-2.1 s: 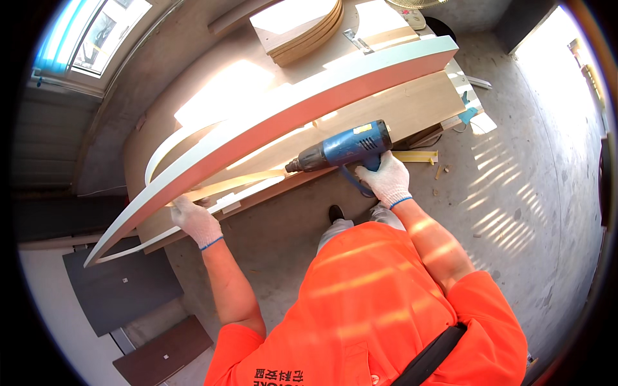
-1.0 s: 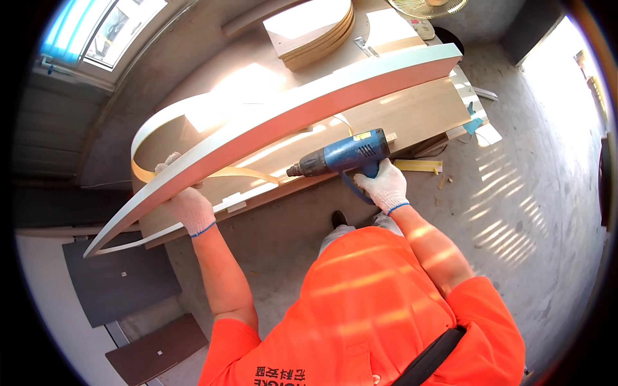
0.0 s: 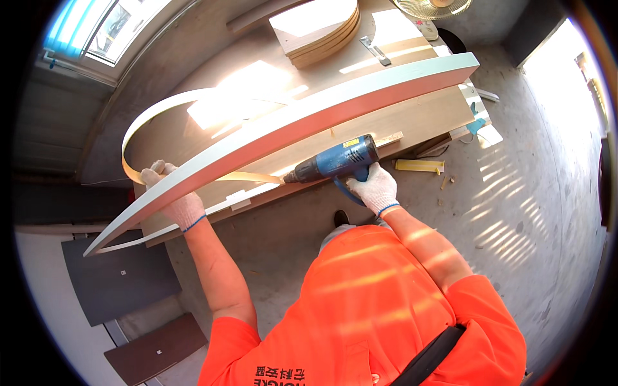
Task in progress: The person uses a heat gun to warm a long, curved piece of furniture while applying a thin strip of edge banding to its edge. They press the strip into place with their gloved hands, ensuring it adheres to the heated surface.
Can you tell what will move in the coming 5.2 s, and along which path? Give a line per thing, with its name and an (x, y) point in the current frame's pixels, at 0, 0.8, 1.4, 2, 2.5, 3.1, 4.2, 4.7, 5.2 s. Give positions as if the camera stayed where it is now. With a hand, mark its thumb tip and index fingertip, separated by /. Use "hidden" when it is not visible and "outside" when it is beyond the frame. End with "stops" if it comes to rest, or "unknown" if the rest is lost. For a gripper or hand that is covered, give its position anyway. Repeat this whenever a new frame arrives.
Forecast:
blue heat gun: (338, 160) (338, 160) (337, 158) (330, 150) (317, 149) (326, 146) (336, 152) (327, 146) (311, 148)
right hand: (350, 181)/(365, 167) (351, 181)/(365, 167) (350, 179)/(363, 164) (341, 173)/(357, 157) (330, 168)/(347, 146) (338, 167)/(357, 145) (351, 173)/(364, 154) (339, 169)/(357, 151) (327, 163)/(342, 140)

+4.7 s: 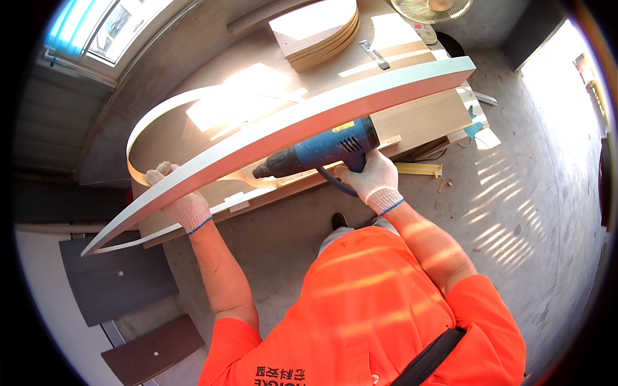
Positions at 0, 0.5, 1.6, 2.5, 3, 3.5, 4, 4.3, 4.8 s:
blue heat gun: (326, 149) (311, 150) (336, 154) (434, 135) (436, 116) stops
long edge banding strip: (137, 176) (139, 176) (138, 176) (159, 168) (310, 92) (342, 149) (352, 156) (353, 155) (360, 155)
left hand: (156, 170)/(168, 166) (153, 172)/(168, 164) (152, 171)/(169, 164) (174, 162)/(189, 160) (296, 134)/(289, 133) (308, 174)/(295, 163) (277, 191)/(274, 186) (278, 190)/(274, 184) (349, 190)/(338, 160)
right hand: (338, 172)/(356, 154) (326, 165)/(342, 143) (351, 174)/(364, 158) (430, 154)/(435, 160) (321, 165)/(324, 141) (367, 141)/(366, 137) (376, 146)/(377, 144) (376, 146)/(377, 145) (378, 150)/(384, 154)

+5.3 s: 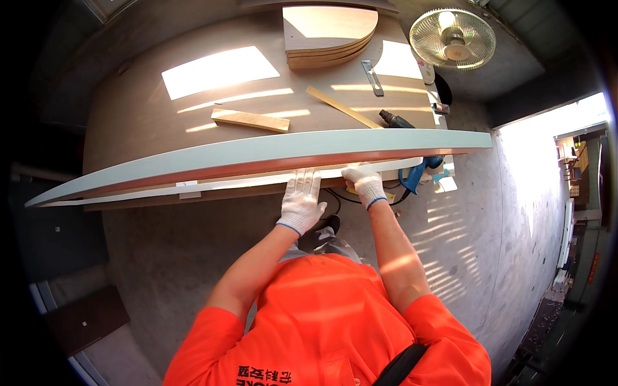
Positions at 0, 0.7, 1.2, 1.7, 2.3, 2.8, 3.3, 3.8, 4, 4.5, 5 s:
long edge banding strip: (330, 173) (328, 173) (333, 213) (335, 214) (389, 138) (398, 134) (397, 131) (396, 131) (396, 130) (376, 164) (389, 129)
left hand: (323, 205)/(317, 173) (306, 195)/(297, 172) (287, 184)/(288, 177) (285, 184)/(286, 175) (282, 186)/(281, 180) (292, 194)/(289, 180) (329, 202)/(323, 175) (275, 203)/(262, 180) (309, 204)/(299, 177) (335, 191)/(332, 169) (268, 198)/(265, 172)
right hand: (343, 172)/(349, 177) (342, 174)/(347, 176) (326, 220)/(325, 216) (325, 219)/(323, 216) (340, 195)/(336, 191) (344, 172)/(348, 176) (344, 168)/(345, 173) (338, 175)/(344, 182) (340, 176)/(349, 183) (321, 170)/(328, 164) (271, 137)/(279, 123)

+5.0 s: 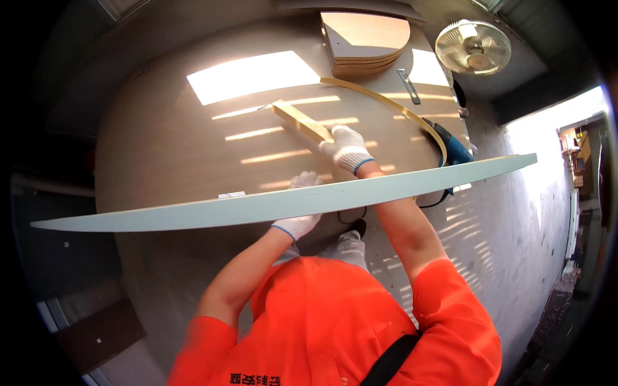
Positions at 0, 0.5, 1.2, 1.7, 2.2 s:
long edge banding strip: (436, 138) (441, 149) (436, 151) (408, 185) (358, 186)
wooden block: (305, 124) (318, 175) (350, 168) (385, 181) hidden
left hand: (320, 207)/(318, 180) (265, 207)/(263, 192) (267, 205)/(263, 195) stops
right hand: (325, 145)/(330, 131) (314, 203)/(321, 185) (333, 193)/(346, 179) (375, 195)/(380, 192) (272, 201)/(281, 181)

